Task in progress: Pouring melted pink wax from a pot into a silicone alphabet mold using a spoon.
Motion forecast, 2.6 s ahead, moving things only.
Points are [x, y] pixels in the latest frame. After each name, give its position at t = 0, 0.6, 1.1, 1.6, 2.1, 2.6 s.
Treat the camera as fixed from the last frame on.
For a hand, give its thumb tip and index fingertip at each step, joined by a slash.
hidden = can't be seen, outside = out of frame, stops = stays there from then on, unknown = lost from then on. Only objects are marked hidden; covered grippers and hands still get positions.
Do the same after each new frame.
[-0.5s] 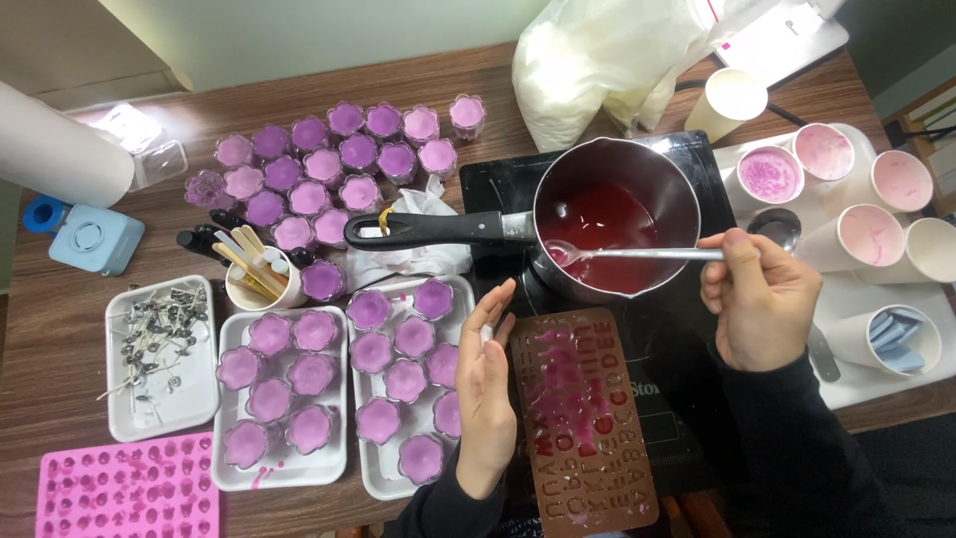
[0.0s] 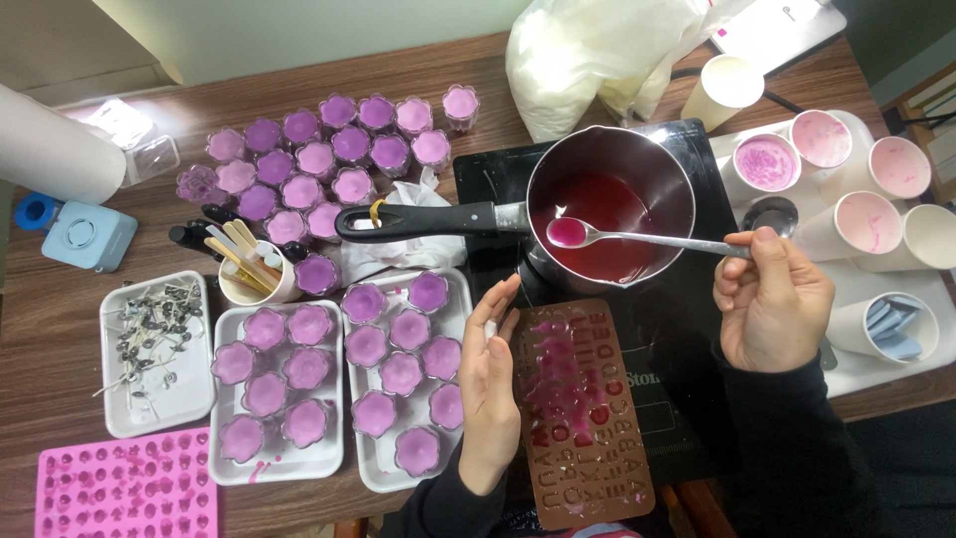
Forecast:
long-handled metal spoon: [654, 239] [674, 240] [706, 328] [689, 354] stops
left hand: [499, 335]/[505, 283] [505, 338]/[509, 283] [507, 336]/[516, 283] [516, 333]/[538, 283] [517, 335]/[541, 288] [506, 331]/[532, 286]
right hand: [766, 232]/[738, 243] [803, 239]/[769, 258] [848, 310]/[806, 329] [795, 330]/[766, 347] stops

